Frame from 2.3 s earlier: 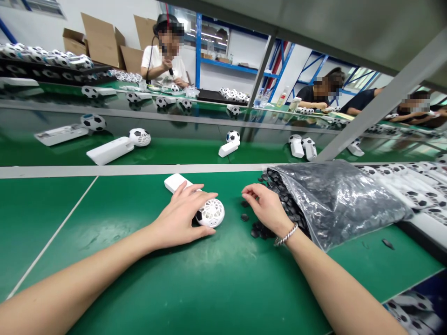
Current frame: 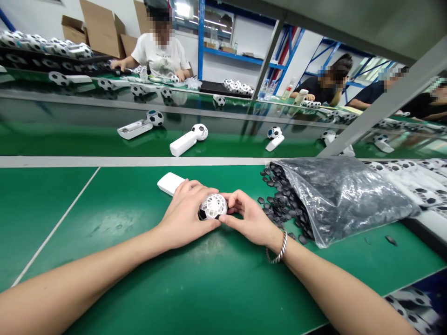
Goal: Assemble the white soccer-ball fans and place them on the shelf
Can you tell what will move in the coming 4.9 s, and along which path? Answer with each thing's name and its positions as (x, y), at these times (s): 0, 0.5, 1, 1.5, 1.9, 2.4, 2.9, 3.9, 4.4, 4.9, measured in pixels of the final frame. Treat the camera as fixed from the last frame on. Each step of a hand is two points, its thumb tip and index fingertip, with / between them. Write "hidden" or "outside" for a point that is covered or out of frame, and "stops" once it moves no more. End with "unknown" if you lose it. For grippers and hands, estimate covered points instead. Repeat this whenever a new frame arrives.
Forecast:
white soccer-ball fan: (195, 196) (206, 193) (215, 197) (214, 196) (214, 195) (213, 194) (215, 191) (223, 204) (226, 201) (224, 199)
black pentagon patch: hidden hidden (235, 205) (224, 216) hidden hidden hidden (204, 217) stops
black pentagon patch: hidden hidden hidden hidden hidden hidden hidden (248, 189) (232, 201) (229, 210)
left hand: (219, 219)/(219, 194) (218, 223)/(229, 199) (208, 224)/(228, 197) (209, 225)/(228, 198) (222, 223)/(229, 199) (221, 222)/(229, 199) (220, 220)/(228, 201) (213, 225)/(223, 197) stops
right hand: (222, 218)/(232, 209) (248, 208)/(249, 207) (237, 208)/(232, 206) (232, 218)/(222, 221) (224, 217)/(224, 207) (224, 215)/(220, 194) (230, 207)/(226, 191) (251, 192)/(246, 190) (237, 206)/(228, 198) (236, 214)/(231, 215)

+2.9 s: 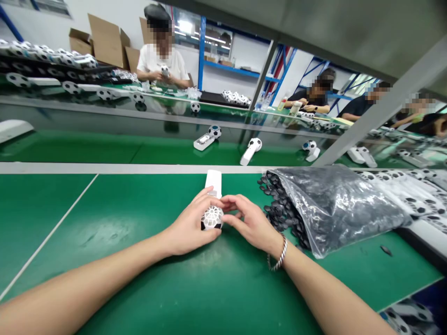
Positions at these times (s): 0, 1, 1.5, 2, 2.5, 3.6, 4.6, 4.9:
white soccer-ball fan: (213, 201) (221, 214) (224, 211) (222, 209) (223, 211) (203, 198) (208, 138) (205, 115)
black pentagon patch: hidden (246, 197) (230, 209) (226, 218) hidden hidden hidden hidden
left hand: (218, 229)/(226, 209) (211, 233)/(221, 205) (211, 233)/(220, 204) (211, 234)/(220, 205) (217, 235)/(222, 204) (187, 175)/(201, 184) (194, 179)/(200, 177) (194, 179)/(202, 178)
right hand: (227, 215)/(224, 199) (248, 200)/(243, 199) (235, 215)/(226, 206) (233, 222)/(229, 224) (227, 227)/(216, 228) (229, 212)/(229, 187) (219, 153)/(220, 151) (209, 221)/(204, 213)

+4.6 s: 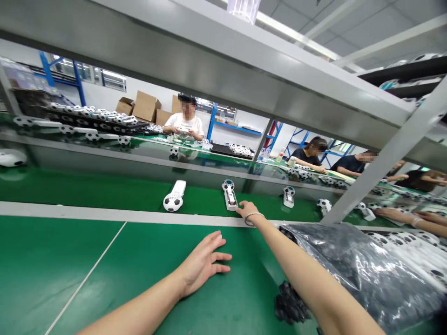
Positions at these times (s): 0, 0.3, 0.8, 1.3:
white soccer-ball fan: (230, 195) (251, 197) stops
right hand: (235, 206)/(235, 203) (235, 289)/(229, 277) (229, 316)/(221, 309) (230, 315)/(223, 308)

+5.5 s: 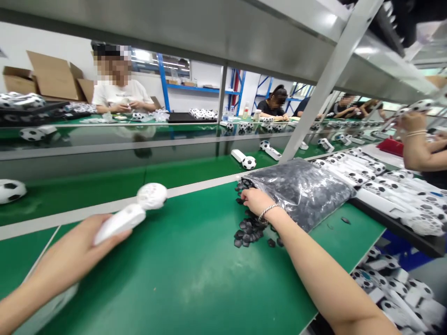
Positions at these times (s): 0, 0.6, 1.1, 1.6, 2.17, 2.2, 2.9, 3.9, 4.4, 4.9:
white soccer-ball fan: hidden (176, 234) (185, 241) (185, 238) (174, 231) (173, 229) (179, 223) (179, 223) (183, 223) (192, 217)
black pentagon patch: hidden (211, 219) (194, 247) (190, 245) (187, 242) (184, 243) (187, 236) (186, 237) (188, 236) hidden
right hand: (246, 202)/(243, 201) (216, 218)/(207, 220) (204, 247)/(200, 252) (201, 245)/(198, 218) (236, 201)/(235, 199) (236, 202)/(235, 199) (209, 235)/(198, 242) (202, 234)/(198, 215) (226, 207)/(227, 203) (241, 202)/(237, 203)

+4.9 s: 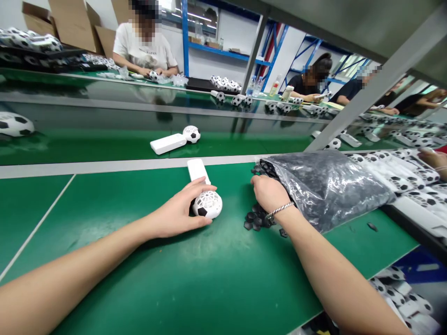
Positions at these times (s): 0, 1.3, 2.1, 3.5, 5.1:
white soccer-ball fan: (203, 190) (204, 189) (208, 190) (210, 198) (193, 115)
black pentagon patch: hidden (215, 211) hidden (193, 210) hidden
left hand: (210, 221)/(216, 190) (216, 220)/(217, 191) (221, 217)/(219, 197) (207, 221)/(216, 194) (196, 141)/(195, 126)
right hand: (256, 184)/(252, 184) (217, 210)/(220, 209) (254, 176)/(252, 169) (220, 209)/(211, 211) (222, 203)/(220, 194)

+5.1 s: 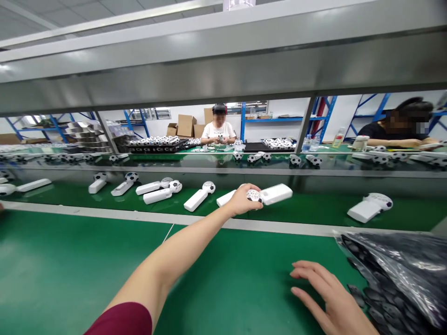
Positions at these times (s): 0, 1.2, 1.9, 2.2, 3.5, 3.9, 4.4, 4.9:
white soccer-ball fan: (267, 195) (278, 204) stops
white soccer-ball fan: (155, 186) (155, 186) (186, 185) (185, 174) (264, 280) (269, 285) (268, 286) (269, 298)
black pentagon patch: hidden hidden hidden hidden hidden (302, 283) (287, 304) (284, 310)
left hand: (261, 206)/(259, 192) (176, 186)/(170, 180) (186, 192)/(181, 188) (192, 189)/(182, 188) (278, 294)/(272, 257) (278, 302)/(283, 256) (291, 315)/(284, 271) (279, 311)/(278, 266)

